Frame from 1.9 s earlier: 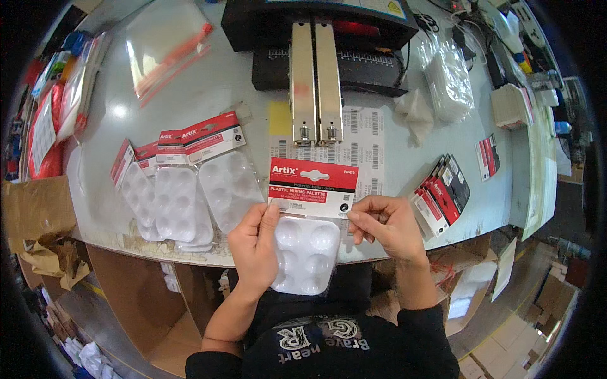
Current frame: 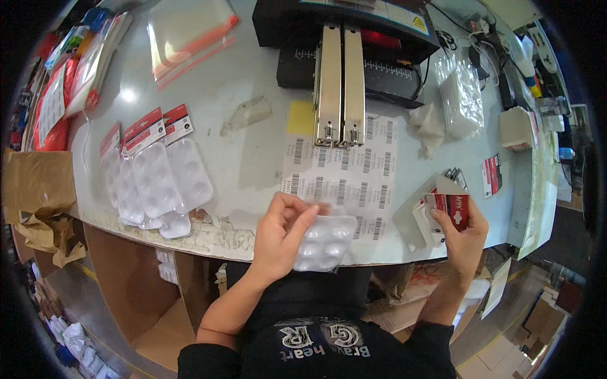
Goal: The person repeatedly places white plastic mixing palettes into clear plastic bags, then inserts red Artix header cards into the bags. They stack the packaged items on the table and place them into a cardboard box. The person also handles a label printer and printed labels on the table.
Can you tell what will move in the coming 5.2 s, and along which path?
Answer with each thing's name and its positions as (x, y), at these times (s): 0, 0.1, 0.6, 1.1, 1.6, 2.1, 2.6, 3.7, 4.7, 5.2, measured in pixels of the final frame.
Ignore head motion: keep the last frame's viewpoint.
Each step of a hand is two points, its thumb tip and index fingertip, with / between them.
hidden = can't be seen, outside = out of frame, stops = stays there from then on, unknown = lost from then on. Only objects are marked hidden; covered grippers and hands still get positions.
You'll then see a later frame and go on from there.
bagged white mixing palette: (324, 237) (327, 242) (322, 254) (312, 246) (318, 203) (209, 186) (211, 177) stops
bagged white mixing palette: hidden hidden hidden hidden (316, 253) (316, 253) (320, 237) (331, 260) (319, 250) (326, 212)
red Artix header card: (450, 208) (448, 208) (348, 202) (322, 182) (312, 133) (211, 126) (201, 117) stops
red Artix header card: hidden hidden hidden hidden hidden hidden hidden (375, 215) (338, 192) (319, 144)
left hand: (311, 207)/(301, 206) (315, 215)/(314, 216) (320, 220)/(317, 221) (285, 197)/(295, 204) (283, 145)/(286, 167) (188, 147)/(188, 144) (303, 203)/(288, 195) (325, 231)/(331, 224) (293, 202)/(301, 201) (286, 157)/(292, 172)
right hand: (436, 212)/(453, 189) (424, 216)/(439, 186) (337, 224)/(353, 199) (358, 211)/(355, 214) (360, 160)/(354, 165) (422, 124)/(434, 115) (431, 124)/(438, 126) (365, 236)/(382, 207) (369, 222)/(366, 223) (362, 161)/(359, 171)

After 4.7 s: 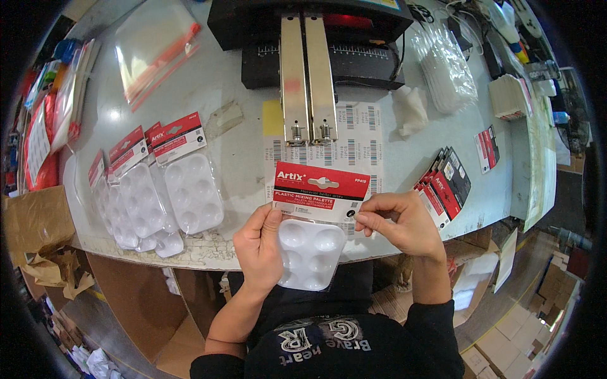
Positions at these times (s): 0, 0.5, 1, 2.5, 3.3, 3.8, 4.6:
bagged white mixing palette: (309, 254) (310, 214) (221, 209) (210, 199) stops
bagged white mixing palette: hidden hidden hidden hidden (307, 229) (313, 261) (296, 260)
stack of bagged white palettes: (447, 73) (447, 73) (447, 73) (388, 239) (299, 273) (299, 273) hidden
red Artix header card: (320, 192) (293, 144) (204, 144) (185, 149) stops
red Artix header card: hidden hidden hidden hidden (364, 160) (326, 209) (301, 187)
left hand: (275, 208)/(285, 205) (263, 161)/(273, 176) (183, 164)/(180, 165) (387, 249)/(350, 177) (278, 198)/(266, 195) (303, 237)/(304, 236) (258, 211)/(269, 214)
right hand: (359, 218)/(356, 218) (344, 154)/(342, 165) (416, 185)/(448, 152) (421, 203)/(456, 165) (398, 198)/(425, 152) (328, 229)/(345, 202) (346, 221)/(344, 226)

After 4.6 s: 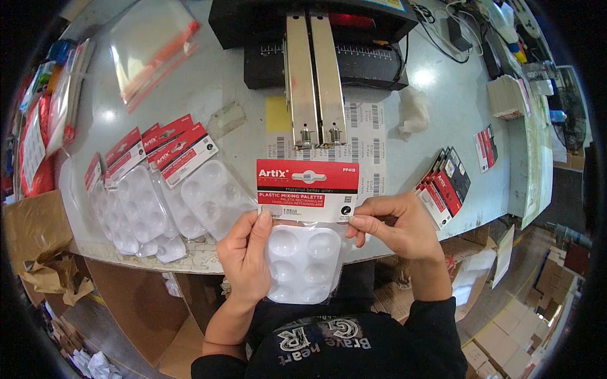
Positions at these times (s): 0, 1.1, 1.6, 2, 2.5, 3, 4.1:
bagged white mixing palette: (303, 262) (168, 212) stops
bagged white mixing palette: hidden (312, 253) (323, 264) (324, 267) (328, 270) (306, 258) (310, 278)
red Artix header card: (307, 190) (145, 157) stops
red Artix header card: hidden hidden (413, 209) (352, 212) (346, 225) (318, 193) (311, 209)
left hand: (264, 216)/(275, 218) (181, 188)/(160, 187) (309, 232)/(311, 229) (312, 231)/(312, 229) (314, 232)/(316, 227) (272, 215)/(278, 211) (268, 220)/(278, 227)
right hand: (352, 224)/(350, 228) (439, 203)/(466, 163) (401, 231)/(413, 187) (349, 236)/(361, 205) (346, 220)/(354, 204) (359, 219)/(354, 224) (352, 227)/(353, 229)

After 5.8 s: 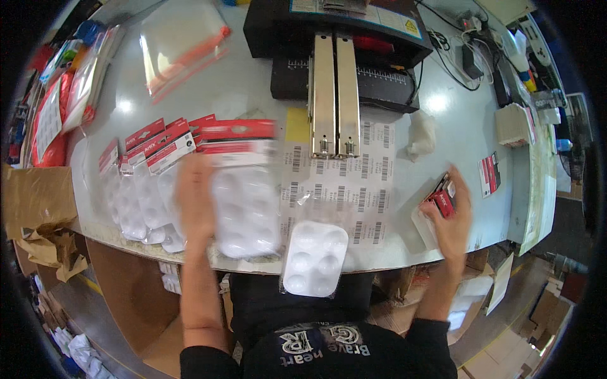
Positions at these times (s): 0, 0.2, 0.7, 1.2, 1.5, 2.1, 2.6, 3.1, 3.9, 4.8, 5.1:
bagged white mixing palette: (246, 210) (206, 181) (240, 168) stops
bagged white mixing palette: (314, 259) (314, 259) (325, 267) (322, 269) (326, 272) (313, 258) (317, 215) (222, 198) (206, 189) stops
bagged white mixing palette: hidden hidden hidden hidden hidden hidden (311, 272) (311, 272) (323, 268) (313, 258) (312, 248)
red Artix header card: (237, 142) (191, 136) (213, 120) stops
red Artix header card: hidden hidden (358, 213) (350, 217) (343, 223) (323, 197) (310, 147) (210, 139) (192, 132) stops
red Artix header card: hidden hidden hidden hidden hidden hidden hidden hidden (352, 218) (320, 198) (317, 182)
left hand: (217, 153)/(214, 157) (243, 196)/(223, 186) (314, 235)/(314, 232) (315, 233)/(316, 233) (318, 233)/(319, 233) (283, 213)/(293, 217) (281, 166)/(287, 178) (202, 169)/(189, 160) (317, 235)/(318, 233) (280, 215)/(290, 219) (282, 193)/(287, 205)
right hand: (416, 199)/(443, 169) (435, 224)/(464, 189) (355, 240)/(369, 204) (341, 239)/(357, 211) (349, 213)/(353, 202) (361, 220)/(357, 223) (356, 173)/(353, 181) (422, 210)/(457, 172) (340, 234)/(352, 207) (360, 228)/(355, 234) (353, 211)/(349, 217)

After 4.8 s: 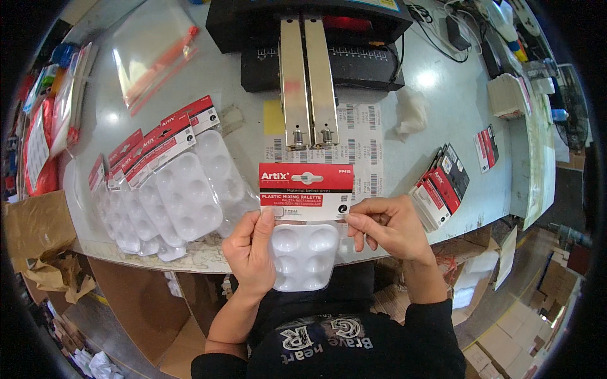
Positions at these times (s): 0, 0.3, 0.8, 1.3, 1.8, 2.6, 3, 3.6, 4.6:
bagged white mixing palette: (303, 256) (302, 245) (304, 246) (306, 248) (303, 207) (141, 212) stops
bagged white mixing palette: hidden hidden hidden hidden (298, 269) (298, 269) (315, 258) (315, 262) (305, 250)
red Artix header card: (305, 191) (300, 175) (305, 178) (302, 172) (289, 136) (127, 162) stops
red Artix header card: hidden hidden hidden hidden hidden hidden (390, 208) (324, 213) (301, 183)
left hand: (264, 214)/(276, 217) (264, 191)/(272, 202) (272, 185)/(281, 198) (265, 185)/(271, 203) (262, 161)/(267, 174) (261, 218)/(251, 206) (302, 227)/(304, 225) (304, 232)/(305, 228) (264, 198)/(276, 209)
right hand: (350, 219)/(346, 225) (341, 201)/(339, 208) (344, 189)/(340, 196) (345, 191)/(341, 196) (342, 163)/(336, 164) (430, 202)/(454, 153) (375, 223)/(387, 182) (322, 216)/(345, 203) (345, 203)/(346, 206)

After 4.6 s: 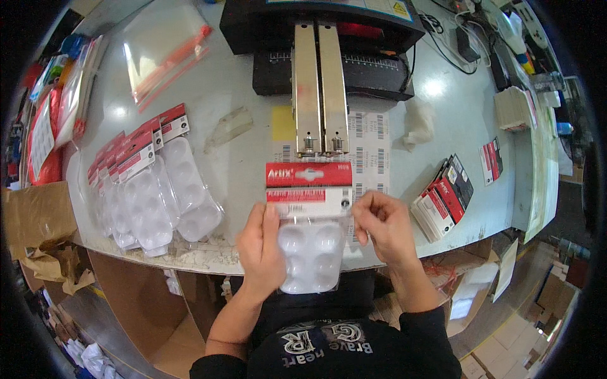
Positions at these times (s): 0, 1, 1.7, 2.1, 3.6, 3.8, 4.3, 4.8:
bagged white mixing palette: (309, 256) (311, 237) (202, 204) (225, 188) stops
bagged white mixing palette: hidden (298, 283) (298, 283) (307, 262) (325, 271) (319, 275) (319, 268) (305, 257)
red Artix header card: (308, 189) (309, 167) (195, 143) (206, 132) stops
red Artix header card: hidden hidden hidden (450, 189) (361, 216) (351, 224) (333, 219) (307, 194)
left hand: (271, 203)/(282, 213) (273, 176)/(283, 195) (189, 170)/(183, 167) (296, 229)/(287, 228) (316, 240)/(318, 235) (314, 242)/(314, 239) (304, 234)/(306, 230) (267, 216)/(277, 214)
right hand: (351, 210)/(351, 213) (352, 184)/(350, 183) (426, 202)/(463, 159) (436, 205)/(462, 161) (353, 238)/(369, 206) (335, 244)/(356, 219) (327, 224)/(354, 202) (349, 217)/(344, 218)

